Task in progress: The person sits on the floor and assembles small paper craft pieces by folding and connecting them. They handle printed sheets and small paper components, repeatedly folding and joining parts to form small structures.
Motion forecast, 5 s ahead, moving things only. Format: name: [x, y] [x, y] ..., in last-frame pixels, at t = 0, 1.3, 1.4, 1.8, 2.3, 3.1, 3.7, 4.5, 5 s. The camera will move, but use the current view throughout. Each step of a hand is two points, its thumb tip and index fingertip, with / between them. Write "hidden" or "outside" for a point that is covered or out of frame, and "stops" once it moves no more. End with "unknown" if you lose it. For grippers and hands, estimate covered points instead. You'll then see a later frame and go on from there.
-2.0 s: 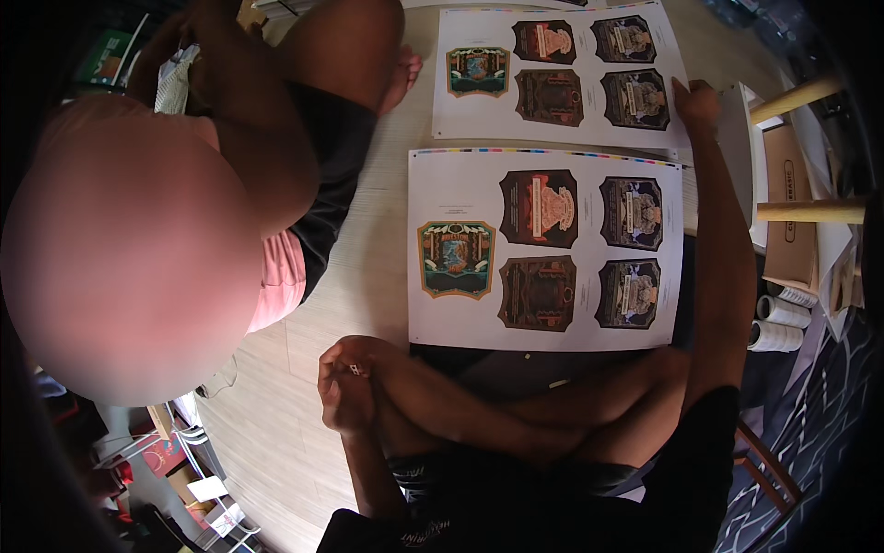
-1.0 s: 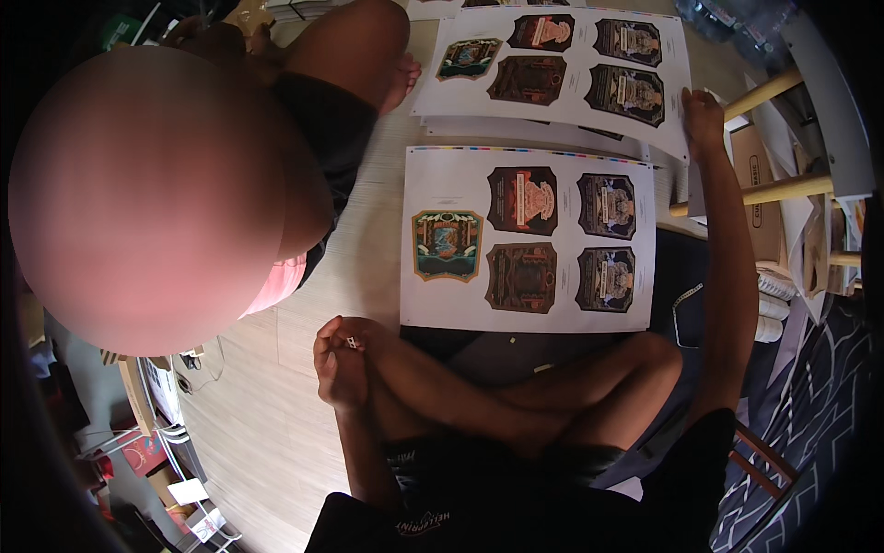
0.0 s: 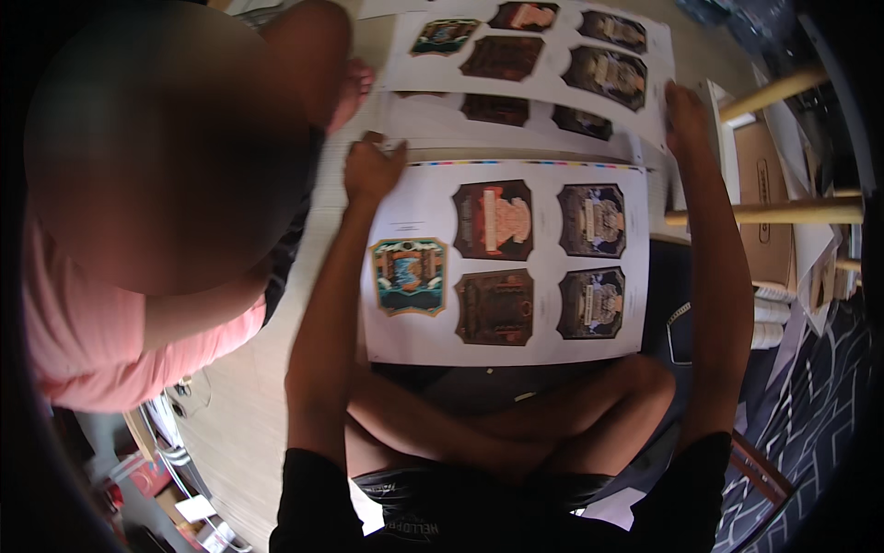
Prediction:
printed sheet with five labels: [530, 44] [523, 67] [518, 68] [531, 146] stops
printed sheet with five labels: [514, 113] [493, 226] [489, 235] [495, 258] [514, 247] stops
tiny black-dot sticker piece: hidden hidden hidden hidden [468, 445] [509, 467] [505, 453] hidden hidden
left hand: [404, 147]/[381, 143] [355, 325]/[366, 326] [355, 337]/[363, 338] [366, 350]/[349, 343] [449, 467]/[437, 417] [490, 477]/[485, 451] [491, 454]/[475, 439] [367, 389]/[356, 374] [374, 317]/[372, 308]
right hand: [668, 80]/[663, 85] [645, 85]/[656, 85] [641, 88]/[656, 87] [538, 316]/[554, 276] [498, 445]/[499, 426] [518, 469]/[518, 463] [516, 456]/[520, 448] [439, 386]/[436, 385] [398, 328]/[392, 327]

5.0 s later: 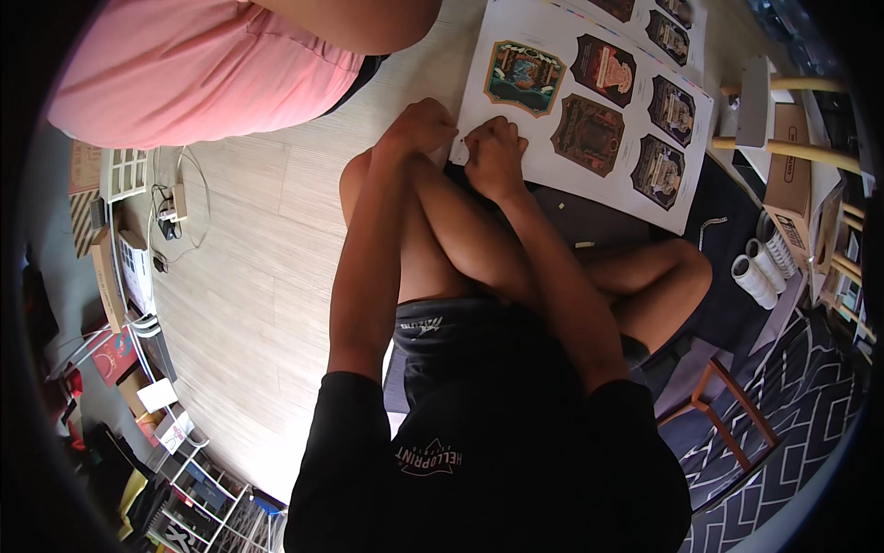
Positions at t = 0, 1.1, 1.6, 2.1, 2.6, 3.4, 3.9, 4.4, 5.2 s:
left hand: [451, 134]/[447, 128] [453, 138]/[449, 128] [452, 141]/[428, 119] [679, 264]/[681, 250] [688, 269]/[689, 265] [684, 231]/[684, 221] [661, 218]/[666, 200] stops
right hand: [476, 148]/[470, 146] [512, 146]/[511, 146] [674, 227]/[673, 225] [689, 279]/[686, 268] [693, 288]/[695, 273] [701, 245]/[700, 244] [676, 225]/[675, 225] stops

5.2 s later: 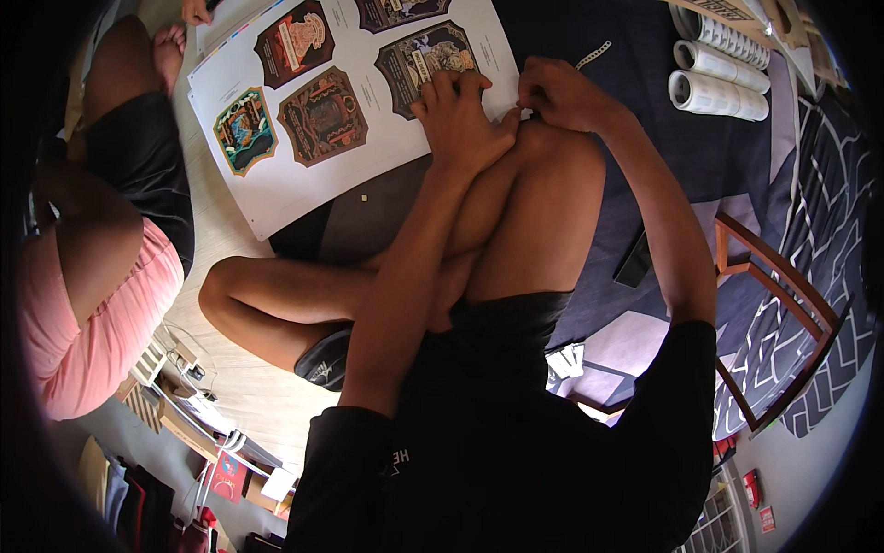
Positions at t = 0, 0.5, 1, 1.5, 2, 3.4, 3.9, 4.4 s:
left hand: [508, 113]/[485, 85] [510, 112]/[484, 83] [521, 111]/[476, 73] [537, 106]/[488, 82] [392, 146]/[377, 133] [387, 114]/[377, 115] [388, 114]/[378, 115] [385, 140]/[372, 128]
right hand: [531, 99]/[528, 99] [529, 96]/[528, 96] [604, 82]/[595, 92] [601, 108]/[598, 128] [600, 115]/[604, 126] [606, 118]/[616, 128] [600, 115]/[613, 125] [581, 103]/[595, 114]

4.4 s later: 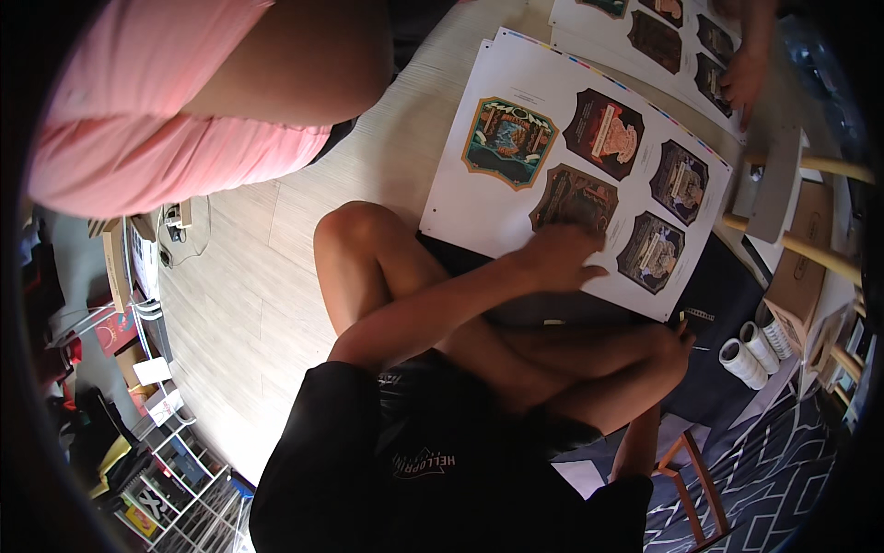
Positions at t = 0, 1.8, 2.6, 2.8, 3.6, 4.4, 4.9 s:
left hand: [599, 271]/[595, 252] [424, 191]/[412, 173] [429, 194]/[419, 177] [426, 192]/[420, 178] [440, 194]/[433, 180] [448, 209]/[439, 195] [438, 219]/[437, 201]
right hand: [678, 322]/[676, 330] [652, 278]/[665, 281] [655, 288]/[669, 286] [655, 287]/[671, 288] [662, 288]/[675, 292] [689, 288]/[692, 293] [624, 275]/[621, 267]

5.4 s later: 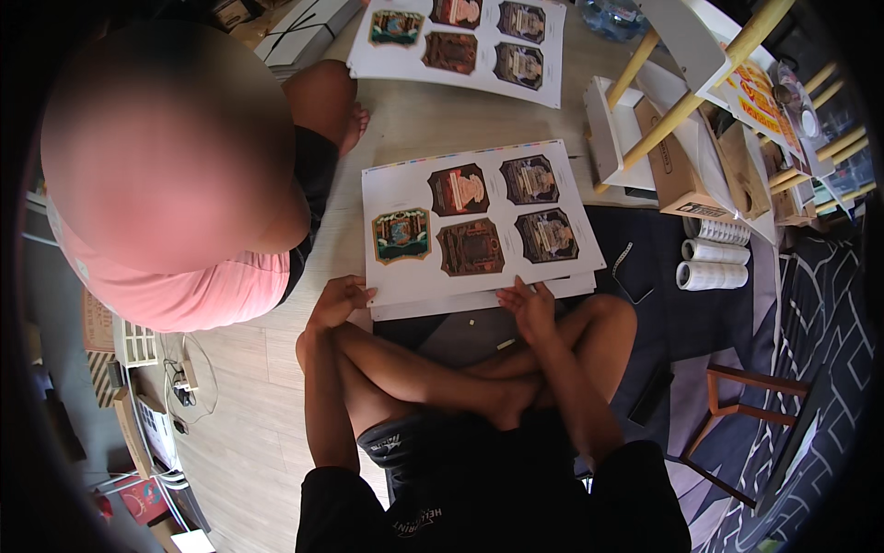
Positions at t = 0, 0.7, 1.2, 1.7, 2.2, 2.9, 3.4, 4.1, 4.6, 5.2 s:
long black-dot sticker strip: [616, 267] [616, 267] [616, 267] [618, 262] [617, 265] [551, 316] [493, 335] [473, 313] stops
left hand: [373, 294]/[369, 286] [371, 314]/[360, 301] [433, 318]/[425, 303] [453, 331]/[446, 319] [494, 348]/[493, 334] [550, 326]/[553, 319] [483, 329]/[491, 323] [472, 318]/[480, 317] [480, 347]/[481, 351] [475, 360]/[478, 355]
right hand: [520, 278]/[516, 276] [504, 145]/[501, 153] [582, 284]/[586, 280] [616, 269]/[623, 264] [611, 283]/[619, 276] [557, 347]/[556, 338] [515, 371]/[513, 361] [500, 354]/[498, 350] [507, 321]/[497, 311] [508, 318]/[502, 313]

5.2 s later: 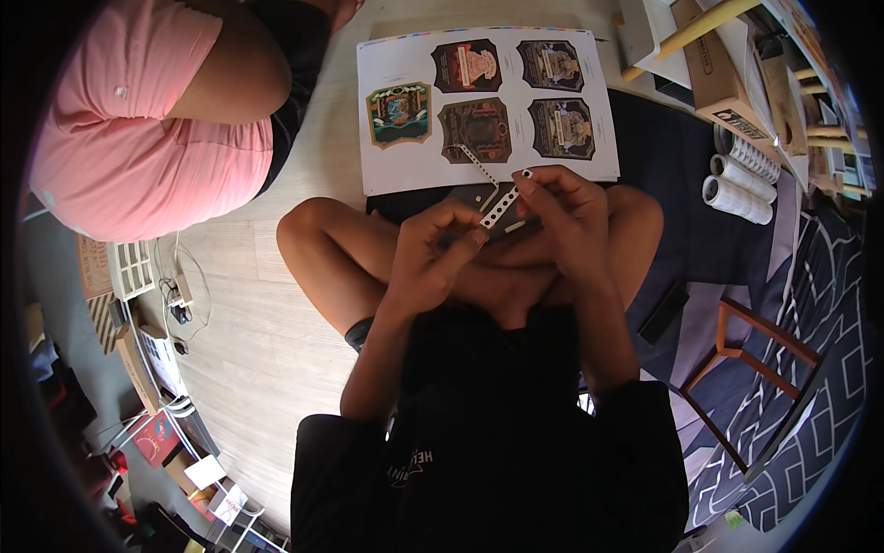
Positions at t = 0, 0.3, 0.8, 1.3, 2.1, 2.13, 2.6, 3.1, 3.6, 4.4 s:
short yellow-backed dot sticker strip: [504, 203] [505, 209] [494, 226] [489, 222] [492, 219] [493, 220] [512, 234] stops
left hand: [480, 235]/[483, 229] [480, 235]/[485, 232] [481, 218]/[484, 203] [481, 214]/[479, 196] [472, 216]/[458, 195] [469, 216]/[455, 196] [499, 245]/[499, 229] [496, 244]/[495, 230] [499, 251]/[500, 230] [495, 244]/[493, 221]
right hand: [522, 184]/[516, 178] [523, 188]/[516, 181] [512, 252]/[511, 245] [504, 261]/[503, 244] [524, 245]/[518, 232] [525, 244]/[519, 232] [520, 250]/[510, 238] stops

